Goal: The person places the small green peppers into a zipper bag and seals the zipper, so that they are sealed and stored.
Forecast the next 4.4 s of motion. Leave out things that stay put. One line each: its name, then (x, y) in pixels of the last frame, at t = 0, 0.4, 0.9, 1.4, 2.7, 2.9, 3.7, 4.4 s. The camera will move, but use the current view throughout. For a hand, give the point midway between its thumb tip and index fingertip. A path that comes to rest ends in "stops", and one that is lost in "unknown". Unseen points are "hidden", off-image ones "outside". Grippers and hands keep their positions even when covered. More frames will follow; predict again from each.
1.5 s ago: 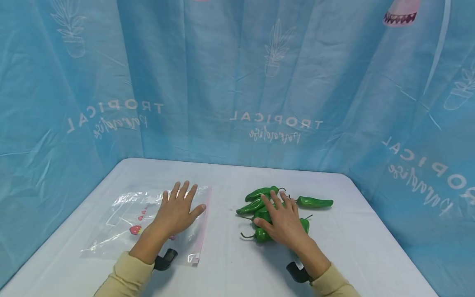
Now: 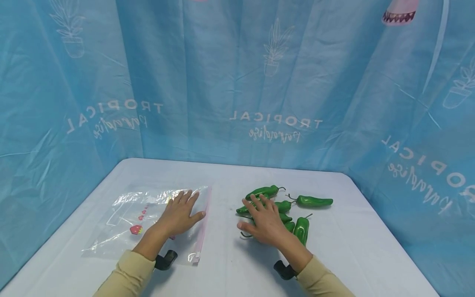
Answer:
right hand: (236, 210) (232, 213) (226, 214) (223, 215) (219, 215) (218, 215) (213, 212) unknown

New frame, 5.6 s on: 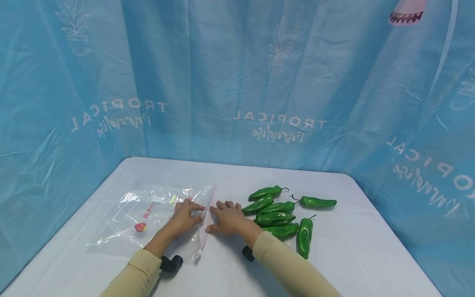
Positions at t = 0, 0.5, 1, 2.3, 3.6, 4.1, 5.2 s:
left hand: (199, 213) (199, 213) (199, 212) (195, 205) (189, 200) (185, 199) (177, 196)

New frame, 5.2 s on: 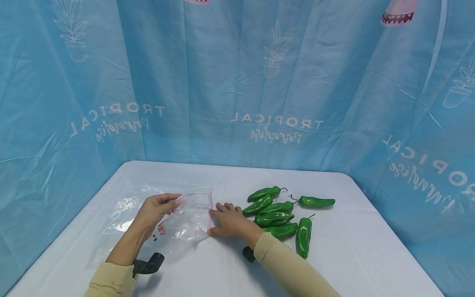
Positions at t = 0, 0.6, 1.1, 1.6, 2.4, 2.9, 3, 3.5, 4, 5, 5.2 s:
clear zipper bag: (158, 224) (158, 226) (159, 225) (160, 226) (161, 224) (163, 221) (163, 221) (164, 219) (165, 216) (168, 212) (167, 212)
left hand: (176, 198) (176, 201) (181, 201) (182, 198) (183, 192) (184, 189) (183, 189) (183, 185) (183, 181) (183, 176) (182, 175)

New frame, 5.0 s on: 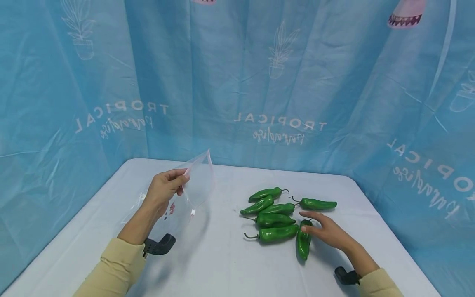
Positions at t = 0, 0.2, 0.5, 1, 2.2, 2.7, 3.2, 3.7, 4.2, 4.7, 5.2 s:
green pepper: (304, 239) (303, 239) (303, 240) (303, 241) (304, 239) (293, 224) (282, 211) (270, 202) (252, 189) (232, 185) (225, 183)
right hand: (295, 219) (297, 221) (302, 226) (305, 230) (310, 236) (301, 224) (291, 212) (278, 203) (261, 192) (244, 187) (236, 185)

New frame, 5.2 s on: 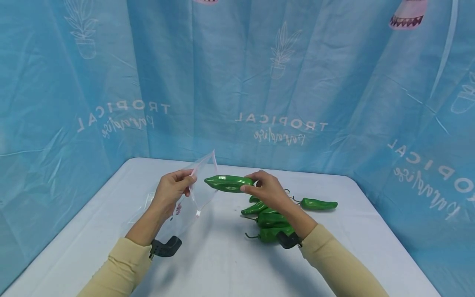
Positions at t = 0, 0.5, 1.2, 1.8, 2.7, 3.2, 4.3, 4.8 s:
green pepper: (229, 183) (225, 181) (217, 182) (214, 188) hidden hidden hidden hidden
right hand: (237, 185) (233, 181) (223, 178) (217, 180) (228, 184) (245, 191) (271, 219) (276, 225)

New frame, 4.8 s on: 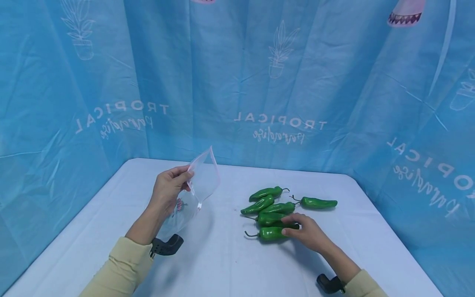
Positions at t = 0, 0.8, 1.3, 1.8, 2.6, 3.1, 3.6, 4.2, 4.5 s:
green pepper: (276, 233) (278, 235) (279, 235) (277, 234) (270, 213) (263, 194) (247, 186) (233, 183) (229, 182)
right hand: (275, 224) (279, 231) (281, 232) (279, 228) (274, 208) (271, 193) (256, 186) (241, 181) (237, 180)

